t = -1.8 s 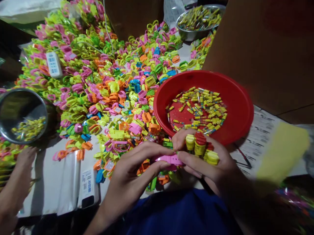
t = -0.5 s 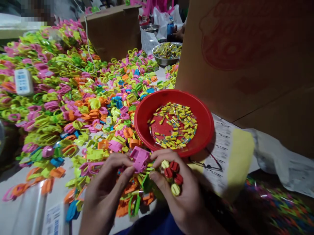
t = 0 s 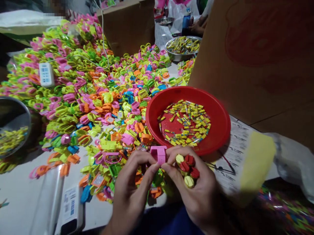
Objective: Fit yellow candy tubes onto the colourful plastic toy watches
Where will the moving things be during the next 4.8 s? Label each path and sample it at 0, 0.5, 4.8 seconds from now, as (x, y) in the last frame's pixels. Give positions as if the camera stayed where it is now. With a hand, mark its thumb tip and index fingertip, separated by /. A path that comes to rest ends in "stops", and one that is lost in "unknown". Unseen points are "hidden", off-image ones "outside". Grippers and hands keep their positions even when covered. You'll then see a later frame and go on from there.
pink toy watch: (158, 155) (144, 150) hidden
bunch of yellow and red-capped candy tubes: (187, 168) (179, 157) hidden
left hand: (155, 164)/(157, 169) (137, 153)/(140, 149) (129, 123)/(131, 120)
right hand: (165, 160)/(167, 164) (164, 152)/(159, 146) unknown

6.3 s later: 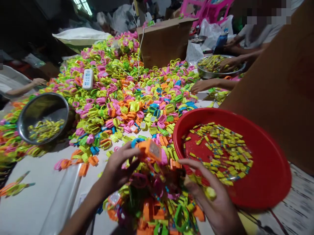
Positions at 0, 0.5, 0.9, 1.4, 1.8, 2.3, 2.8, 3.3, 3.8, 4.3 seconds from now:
bunch of yellow and red-capped candy tubes: (208, 192) (190, 186) (204, 215) (204, 215) (191, 209) (177, 203) (179, 208) (183, 215) (198, 222) (192, 214)
orange toy watch: (149, 151) (145, 193) (152, 186) (158, 186) (156, 184) (147, 188) hidden hidden hidden hidden
blue toy watch: (137, 143) (125, 170) (135, 183) (136, 189) (146, 202) (146, 206) (82, 183) (136, 195) (142, 180) (147, 187)
left hand: (137, 158)/(142, 156) (129, 176)/(127, 163) (148, 192)/(148, 187) (144, 203)/(160, 201) (139, 210)/(155, 222) (140, 220)/(151, 222) (95, 182)/(99, 174) (122, 200)/(127, 182) (141, 203)/(147, 199) (149, 216)/(158, 199)
right hand: (183, 176)/(178, 165) (169, 170)/(171, 159) (170, 192)/(164, 173) (180, 204)/(168, 187) unknown

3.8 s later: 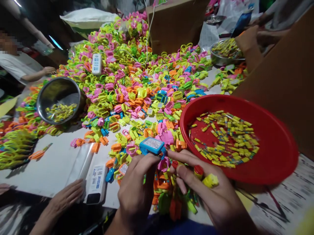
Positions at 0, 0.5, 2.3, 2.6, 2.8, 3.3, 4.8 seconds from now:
bunch of yellow and red-capped candy tubes: (203, 176) (197, 173) hidden (217, 177) (234, 183) (232, 187) hidden
blue toy watch: (153, 147) (157, 151) hidden hidden hidden hidden hidden
yellow toy watch: hidden hidden (129, 110) (170, 138) (177, 151) (188, 164) hidden
yellow toy watch: hidden hidden hidden (157, 159) (165, 169) hidden (150, 155)
left hand: (152, 165)/(158, 159) (159, 171)/(168, 160) (133, 110)/(136, 110) (167, 151)/(172, 148) (174, 157)/(173, 164) (177, 180)/(185, 172) (147, 161)/(149, 144)

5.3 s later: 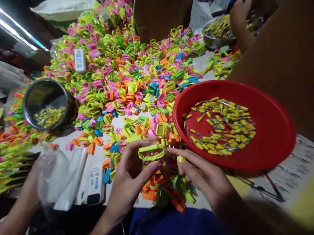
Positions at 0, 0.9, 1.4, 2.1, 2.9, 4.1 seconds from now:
yellow toy watch: (151, 153) (155, 166) (157, 175) (160, 166) (166, 160) (166, 158)
yellow candy tube: (181, 163) (174, 173) (167, 177) (182, 209) (186, 203) (182, 208)
left hand: (157, 158)/(151, 144) (157, 173)/(158, 156) (153, 178)/(158, 159) (154, 161)/(152, 153) (159, 156)/(152, 146) (165, 171)/(167, 176)
right hand: (179, 157)/(166, 150) (167, 166)/(161, 166) (162, 171)/(158, 174) (167, 177)/(173, 202) (176, 173)/(174, 183) (173, 169)/(176, 183)

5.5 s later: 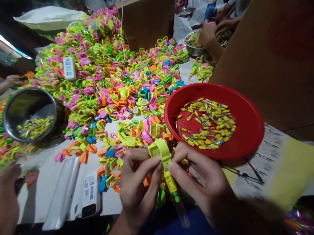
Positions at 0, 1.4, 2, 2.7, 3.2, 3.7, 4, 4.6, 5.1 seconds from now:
yellow toy watch: (161, 153) (156, 149) (155, 130) stops
left hand: (157, 163)/(168, 157) (150, 156)/(152, 159) (136, 151)/(135, 143) unknown
right hand: (170, 160)/(173, 175) (177, 153)/(175, 159) (203, 135)/(202, 132) (204, 133)/(197, 130) (193, 137)/(192, 133) (195, 125)/(197, 124) (207, 132)/(192, 141) (199, 136)/(191, 141) (196, 138)/(196, 133)

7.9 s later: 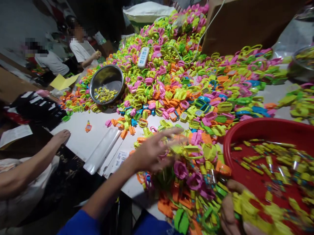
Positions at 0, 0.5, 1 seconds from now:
left hand: (178, 154)/(188, 140) (151, 124)/(150, 121) (197, 164)/(192, 139)

